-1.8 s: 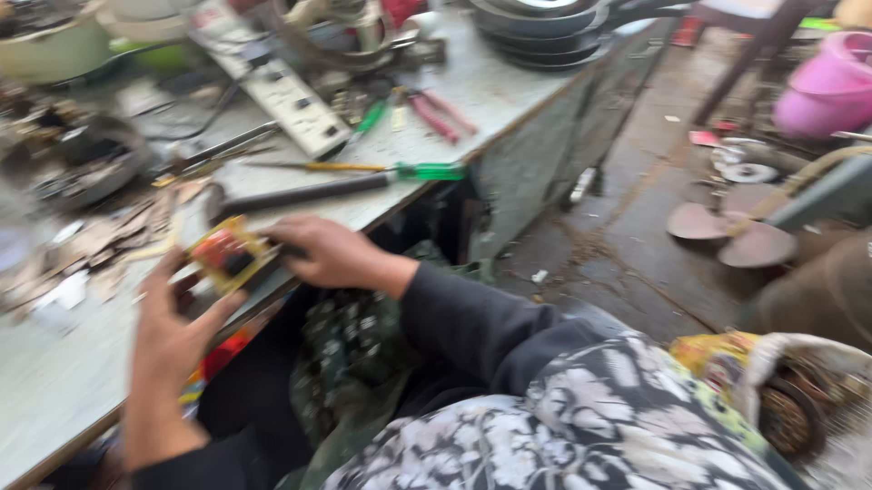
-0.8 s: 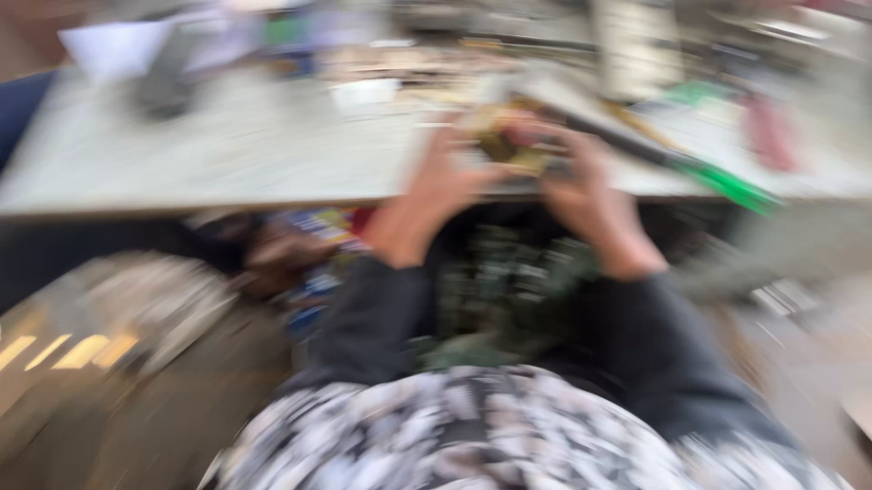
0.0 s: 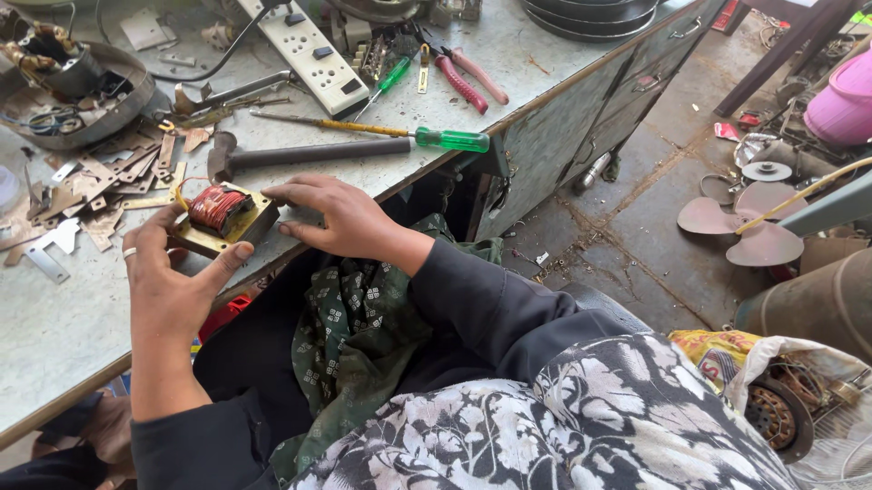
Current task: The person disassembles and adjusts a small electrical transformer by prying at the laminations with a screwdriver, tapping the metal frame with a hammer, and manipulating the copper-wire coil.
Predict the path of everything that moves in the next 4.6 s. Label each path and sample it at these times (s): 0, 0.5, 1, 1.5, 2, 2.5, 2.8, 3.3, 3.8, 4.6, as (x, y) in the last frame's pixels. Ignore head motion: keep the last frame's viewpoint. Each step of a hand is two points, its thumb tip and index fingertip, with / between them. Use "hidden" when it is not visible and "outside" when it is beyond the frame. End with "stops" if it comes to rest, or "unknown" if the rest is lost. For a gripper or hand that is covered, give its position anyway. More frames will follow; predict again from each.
small transformer with red copper coil: (222, 220) (226, 218) (225, 219) (223, 217) (224, 217) (228, 219) (226, 217) (219, 203) (197, 192) (201, 207)
long screwdriver with green handle and yellow shaft: (377, 129) (377, 129) (377, 129) (377, 129) (377, 129) (377, 129) (377, 129) (353, 106) (369, 91) (383, 212)
left hand: (252, 250)/(178, 209) (252, 251)/(178, 203) (258, 254)/(181, 205) (257, 253)/(176, 203) (260, 248)/(184, 215) (239, 244)/(189, 212) (238, 248)/(170, 191) (245, 233)/(176, 188) (224, 219)/(157, 167) (239, 230)/(155, 176)
right hand: (284, 230)/(264, 188) (286, 230)/(266, 191) (285, 229)/(267, 193) (284, 228)/(266, 192) (287, 228)/(272, 190) (280, 226)/(262, 196) (300, 189)/(287, 166) (354, 116)/(353, 95) (381, 96)/(366, 82) (392, 222)/(349, 200)

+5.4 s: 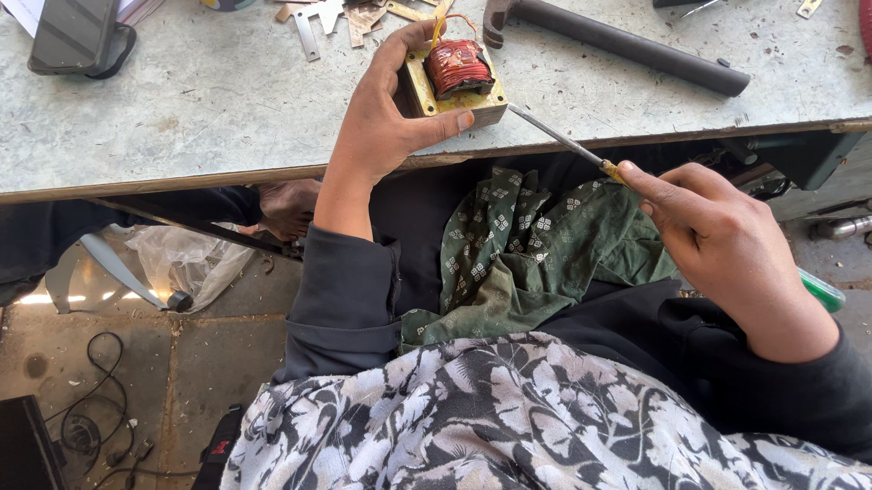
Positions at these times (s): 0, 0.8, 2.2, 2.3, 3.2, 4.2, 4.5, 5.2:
small transformer with red copper coil: (456, 82) (451, 85) (472, 82) (470, 65) (453, 30) (450, 45) (449, 60) (432, 89)
claw hammer with dark handle: (609, 41) (609, 41) (609, 41) (609, 41) (609, 41) outside (790, 124) (697, 83)
long screwdriver with green handle and yellow shaft: (654, 195) (633, 192) outside outside (676, 3) stops
left hand: (472, 124)/(436, 32) (467, 127)/(429, 31) (484, 136)/(451, 20) (484, 115)/(444, 17) (454, 71)/outside (454, 101)/(451, 3) (463, 123)/(452, 25) (444, 141)/(440, 54)
right hand: (649, 208)/(622, 165) (644, 212)/(616, 163) outside outside (517, 61)/(520, 24) (636, 6)/outside (694, 107)/outside (649, 148)/(620, 50)

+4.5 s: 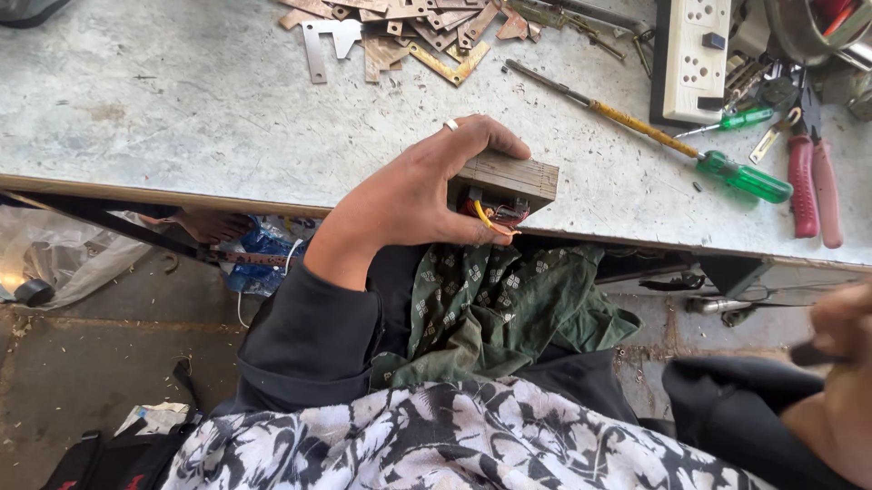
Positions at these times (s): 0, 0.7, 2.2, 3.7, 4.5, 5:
small transformer with red copper coil: (505, 186) (490, 218) (529, 233) (530, 238) (542, 225) (540, 227)
claw hammer with dark handle: (817, 354) (733, 266) (629, 187) stops
left hand: (506, 247)/(519, 157) (490, 270)/(507, 188) (519, 299)/(524, 205) (529, 312)/(521, 163) (557, 307)/(528, 178) (565, 311)/(513, 163)
right hand: (753, 326)/(810, 254) (701, 343)/(701, 259) (526, 281)/(569, 244) (566, 276)/(630, 248) (573, 272)/(580, 252) (561, 279)/(567, 265)

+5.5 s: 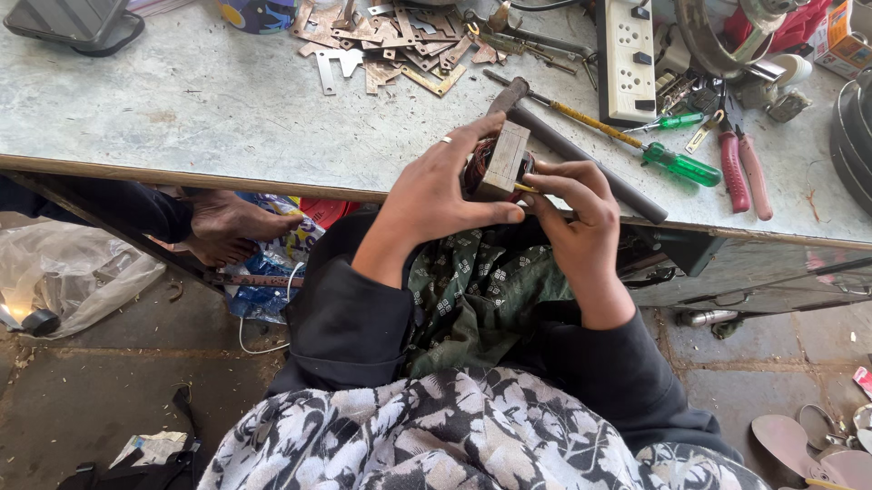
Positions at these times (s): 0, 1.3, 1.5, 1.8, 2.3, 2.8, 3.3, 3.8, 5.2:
small transformer with red copper coil: (501, 162) (520, 153) (527, 153) (525, 159) (524, 178) (507, 193) (519, 185) (510, 186) (523, 181)
left hand: (517, 224)/(498, 115) (533, 195)/(518, 115) (545, 187)/(530, 107) (538, 198)/(531, 118) (540, 219)/(530, 150) (525, 223)/(499, 171) (536, 223)/(518, 156) (529, 214)/(503, 156) (546, 220)/(521, 147)
right hand: (530, 195)/(530, 172) (550, 184)/(551, 184) (560, 187)/(560, 193) (551, 195)/(551, 189) (651, 280)/(691, 247) (665, 325)/(722, 286) (651, 276)/(718, 224) (604, 257)/(661, 205) (530, 230)/(516, 235)

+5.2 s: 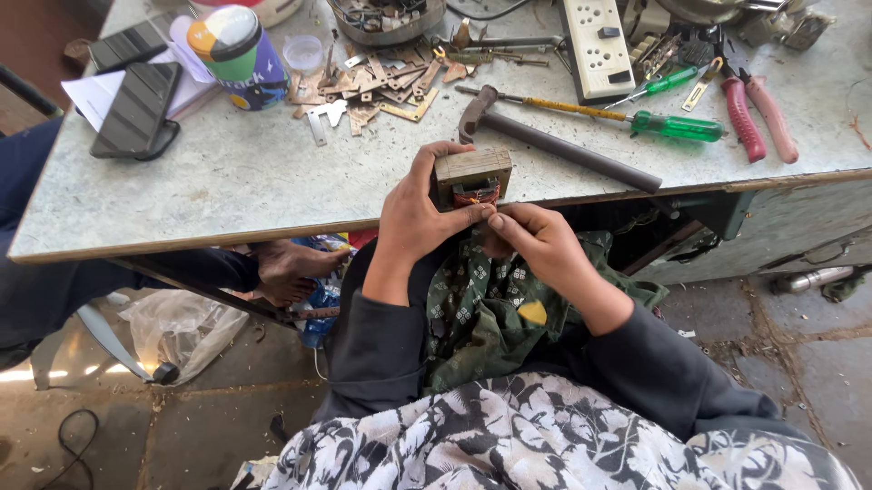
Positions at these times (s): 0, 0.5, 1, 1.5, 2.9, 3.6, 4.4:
small transformer with red copper coil: (473, 180) (489, 182) (492, 182) (493, 181) (626, 299) (596, 353) (542, 393)
left hand: (495, 212)/(457, 151) (495, 223)/(466, 153) (501, 218)/(466, 152) (502, 218)/(466, 155) (615, 358)/(583, 255) (557, 408)/(580, 295) (428, 392)/(497, 369)
right hand: (495, 223)/(488, 230) (526, 223)/(517, 236) (531, 223)/(524, 235) (522, 258)/(512, 264) (626, 379)/(614, 254) (600, 432)/(582, 323) (546, 406)/(605, 391)

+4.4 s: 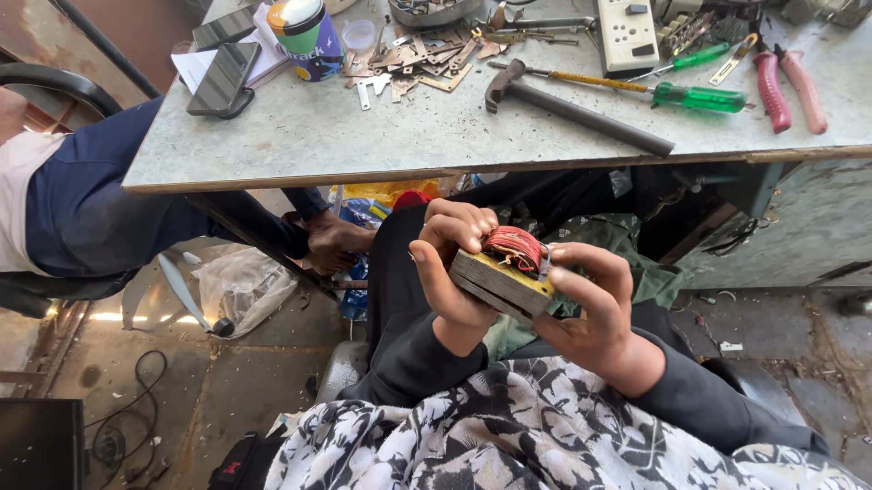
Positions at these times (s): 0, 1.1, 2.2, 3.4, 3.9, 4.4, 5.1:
small transformer with red copper coil: (505, 272) (406, 225) (547, 237) (505, 193) (409, 133) (342, 146) (306, 162)
long screwdriver with green handle and yellow shaft: (620, 84) (620, 84) (620, 84) (620, 84) (624, 75) (573, 175) (541, 197)
left hand: (408, 251)/(470, 250) (316, 202)/(359, 176) (556, 293)/(544, 190) (498, 200)/(492, 149) (355, 124)/(394, 106) (310, 152)/(314, 127) (282, 166)/(273, 144)
right hand: (517, 300)/(556, 270) (427, 249)/(429, 246) (552, 288)/(561, 203) (608, 192)/(616, 147) (660, 93)/(668, 70) (588, 203)/(580, 168) (597, 232)/(577, 196)

